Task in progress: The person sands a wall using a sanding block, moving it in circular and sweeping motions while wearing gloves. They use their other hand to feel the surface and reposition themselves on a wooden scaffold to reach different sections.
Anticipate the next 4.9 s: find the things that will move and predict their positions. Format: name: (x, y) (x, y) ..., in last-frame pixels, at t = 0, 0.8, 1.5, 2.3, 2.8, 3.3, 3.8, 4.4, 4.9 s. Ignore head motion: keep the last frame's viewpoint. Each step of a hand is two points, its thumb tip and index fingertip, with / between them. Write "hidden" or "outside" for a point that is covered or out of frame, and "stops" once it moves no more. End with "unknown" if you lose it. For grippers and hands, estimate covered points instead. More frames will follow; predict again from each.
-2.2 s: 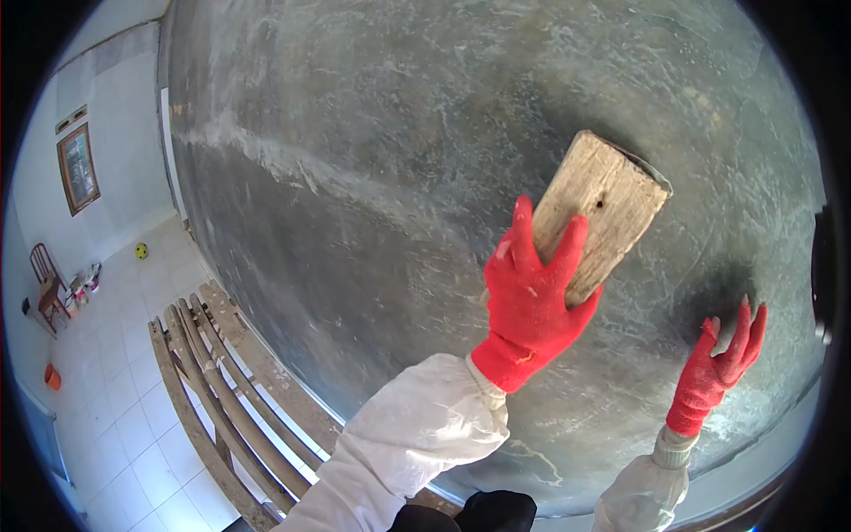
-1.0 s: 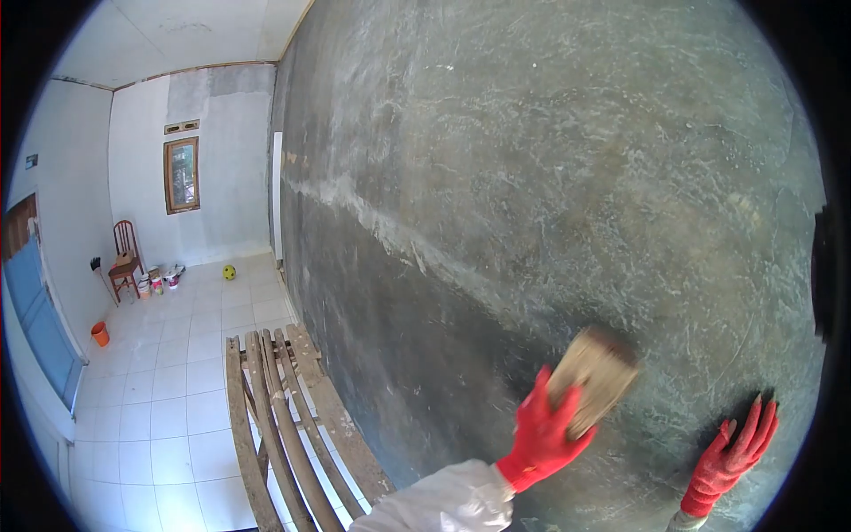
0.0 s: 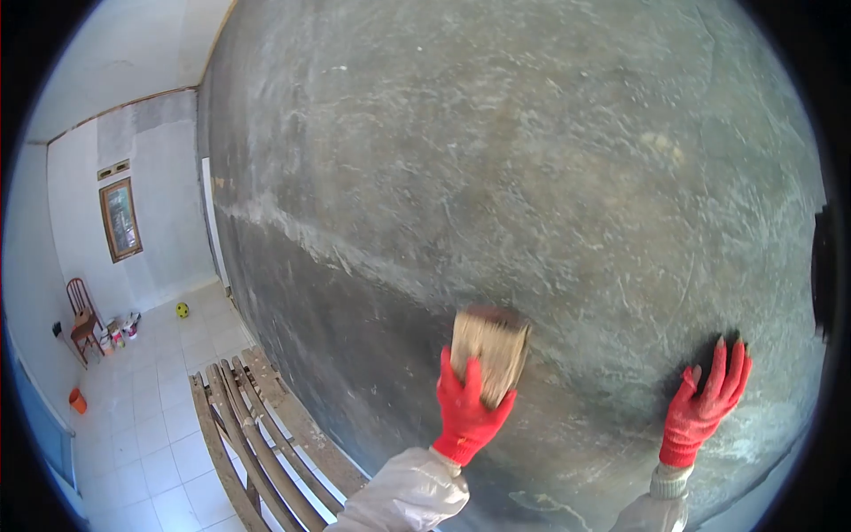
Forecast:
wooden sanding block: (487, 362) (445, 395) (602, 384) (608, 468) (712, 450) (742, 488) (726, 469) (689, 459) (646, 477)
left hand: (509, 389)/(474, 353) (473, 410)/(429, 380) (588, 439)/(584, 384) (579, 480)/(584, 428) (577, 474)/(585, 429) (555, 473)/(569, 439) (549, 467)/(580, 444) (565, 475)/(596, 458) (589, 481)/(601, 440)
right hand: (701, 363)/(724, 338) (697, 371)/(720, 346) (579, 422)/(612, 399) (587, 480)/(603, 467) (678, 466)/(721, 457) unknown

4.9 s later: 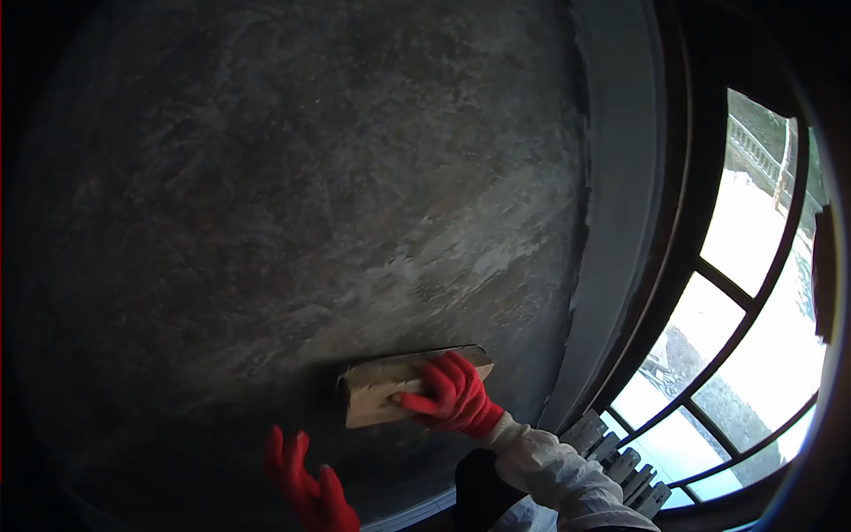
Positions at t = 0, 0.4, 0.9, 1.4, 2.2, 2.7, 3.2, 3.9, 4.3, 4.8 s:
wooden sanding block: (412, 386) (559, 281) (530, 285) (423, 345) (446, 291) (367, 332) (412, 302) (406, 287) (532, 257) (474, 308)
left hand: (330, 466)/(293, 433) (254, 378)/(232, 341) (250, 346)/(231, 317) (256, 337)/(242, 309) (136, 406)/(106, 389) (145, 395)/(119, 379) (142, 396)/(119, 379) (145, 376)/(120, 357) (153, 360)/(127, 338) (153, 357)/(123, 336)
right hand: (417, 392)/(417, 364) (545, 279)/(592, 265) (503, 309)/(556, 271) (424, 372)/(442, 337) (428, 308)/(481, 258) (362, 359)/(378, 307) (403, 338)/(426, 275) (410, 332)/(416, 276) (508, 298)/(554, 245) (483, 322)/(498, 303)

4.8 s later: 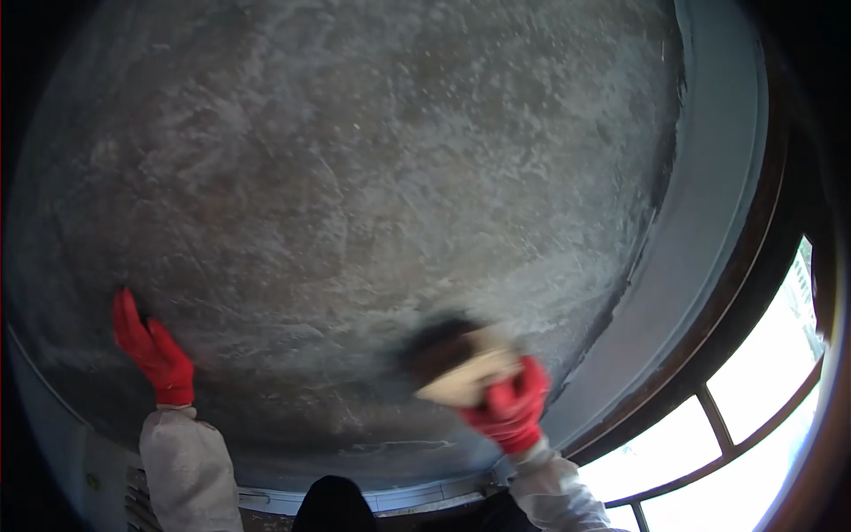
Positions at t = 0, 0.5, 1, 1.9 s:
wooden sanding block: (468, 368) (389, 394) (419, 367) (558, 340)
right hand: (472, 382)/(492, 375) (389, 407)/(390, 395) (421, 389)/(442, 372) (528, 347)/(597, 334)

